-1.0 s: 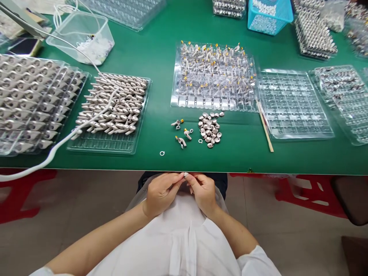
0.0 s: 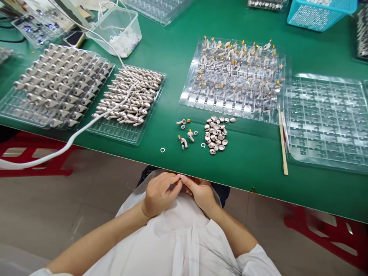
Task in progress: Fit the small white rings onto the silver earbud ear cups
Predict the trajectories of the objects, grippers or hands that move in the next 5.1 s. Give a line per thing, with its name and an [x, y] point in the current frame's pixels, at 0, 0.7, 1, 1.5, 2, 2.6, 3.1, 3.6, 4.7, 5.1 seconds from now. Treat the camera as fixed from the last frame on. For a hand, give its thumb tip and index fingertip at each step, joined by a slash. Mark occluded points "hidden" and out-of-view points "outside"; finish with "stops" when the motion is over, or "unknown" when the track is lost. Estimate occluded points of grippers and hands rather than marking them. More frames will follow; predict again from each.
silver earbud assembly: [182, 177] hidden hidden hidden [190, 188] [207, 169] [201, 168] [201, 165] [197, 163] [195, 168]
left hand: [180, 179]/[180, 180] [179, 179]/[183, 184] [180, 179]/[184, 183] [179, 180]/[182, 180] [186, 189]/[191, 190] [202, 172]/[209, 171] [201, 171]/[205, 170] [201, 169]/[202, 169] [198, 165]/[199, 166] [197, 172]/[195, 172]
right hand: [182, 177]/[183, 179] [183, 175]/[179, 185] [183, 176]/[182, 190] [183, 179]/[178, 185] [191, 199]/[188, 179] [208, 177]/[206, 162] [206, 176]/[204, 157] [204, 172]/[201, 153] [198, 171]/[196, 149] [197, 174]/[192, 154]

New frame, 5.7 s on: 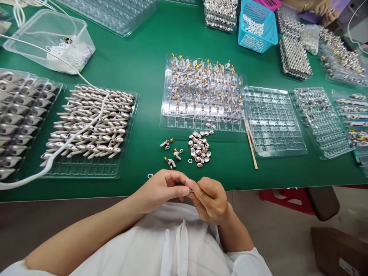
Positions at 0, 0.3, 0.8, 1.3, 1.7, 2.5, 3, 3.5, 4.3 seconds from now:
silver earbud assembly: [191, 191] [192, 192] [190, 187] [190, 188] [189, 183] [190, 182] [189, 184] [189, 186] [193, 192]
left hand: [193, 190]/[193, 191] [194, 191]/[191, 191] [193, 197]/[196, 179] [192, 198]/[197, 177] [187, 186]/[191, 172] [191, 181]/[188, 181] [190, 185]/[191, 179] [189, 184]/[189, 182] [189, 201]/[193, 182]
right hand: [192, 195]/[189, 180] [193, 195]/[190, 182] [192, 192]/[186, 180] [192, 191]/[186, 182] [195, 190]/[190, 175] [191, 188]/[190, 173] [192, 189]/[189, 177] [190, 191]/[188, 179] [193, 197]/[191, 185]

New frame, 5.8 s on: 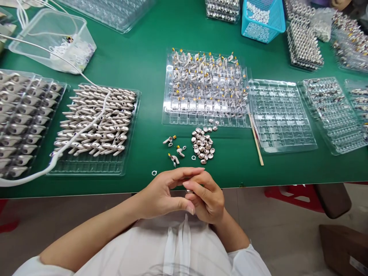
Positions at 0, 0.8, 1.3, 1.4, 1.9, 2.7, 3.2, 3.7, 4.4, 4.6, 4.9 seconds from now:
silver earbud assembly: [189, 191] [195, 177] [200, 175] [199, 176] [198, 183] [198, 184] stops
left hand: [194, 211]/[202, 171] [195, 178]/[196, 175] [195, 182]/[198, 176] [195, 182]/[196, 175] [198, 186]/[195, 174] [199, 185]/[203, 184] [197, 187]/[197, 188] [196, 189]/[195, 191] [198, 189]/[200, 187] stops
right hand: [192, 196]/[187, 185] [198, 185]/[201, 169] [204, 180]/[201, 169] [204, 182]/[201, 170] [201, 186]/[198, 176] [198, 192]/[194, 174] [199, 189]/[194, 176] [199, 191]/[192, 179] [200, 191]/[196, 179] stops

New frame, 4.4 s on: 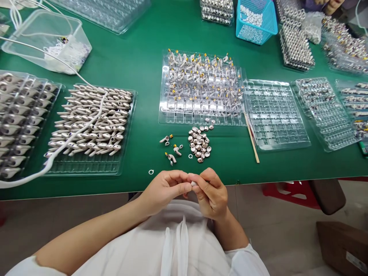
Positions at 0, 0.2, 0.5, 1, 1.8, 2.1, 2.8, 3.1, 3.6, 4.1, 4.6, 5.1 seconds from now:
silver earbud assembly: [193, 184] [193, 182] [192, 182] [185, 209] [178, 192] [178, 192] [178, 192] [178, 192] [178, 193] [178, 192] [179, 192] [179, 197]
left hand: [195, 186]/[197, 184] [196, 185]/[198, 184] [194, 185]/[196, 185] [185, 211]/[185, 214] [180, 194]/[183, 191] [182, 193]/[182, 196] [181, 192]/[180, 198] [181, 192]/[180, 196] [180, 193]/[180, 199] [180, 193]/[179, 198] [181, 192]/[180, 198] [180, 199]/[182, 203]
right hand: [197, 188]/[192, 176] [197, 188]/[193, 173] [197, 187]/[192, 173] [188, 213]/[183, 201] [180, 191]/[175, 191] [180, 191]/[176, 197] [179, 190]/[175, 203] [179, 189]/[173, 202] [179, 189]/[173, 202] [178, 190]/[174, 202] [178, 189]/[174, 204] [182, 200]/[172, 202]

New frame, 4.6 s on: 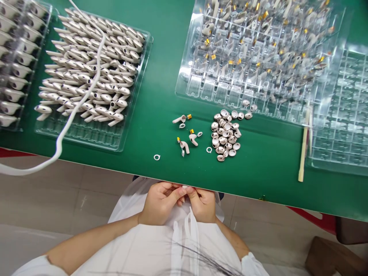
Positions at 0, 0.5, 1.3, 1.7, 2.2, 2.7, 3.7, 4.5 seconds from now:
silver earbud assembly: [185, 187] [185, 195] [198, 209] [203, 204] [206, 197] [209, 192] [213, 190] [211, 187]
left hand: [188, 188]/[186, 193] [186, 199]/[187, 203] [193, 208]/[205, 212] [191, 197]/[209, 210] [200, 197]/[206, 197] [204, 188]/[206, 188] [213, 198]/[214, 190] [210, 189]/[211, 187]
right hand: [186, 186]/[177, 199] [187, 201]/[176, 198] [210, 217]/[198, 213] [215, 204]/[205, 199] [210, 205]/[208, 195] [212, 201]/[211, 189] [219, 191]/[215, 177] [215, 194]/[214, 177]

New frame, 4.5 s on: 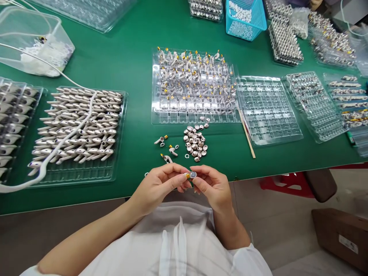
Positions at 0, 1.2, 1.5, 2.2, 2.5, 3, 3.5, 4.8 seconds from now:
right hand: [194, 179]/[191, 169] [192, 179]/[194, 176] [191, 177]/[194, 174] [189, 177]/[191, 174] [190, 178]/[191, 174] [189, 175]/[190, 172] [190, 171]/[190, 169] [189, 182]/[186, 173]

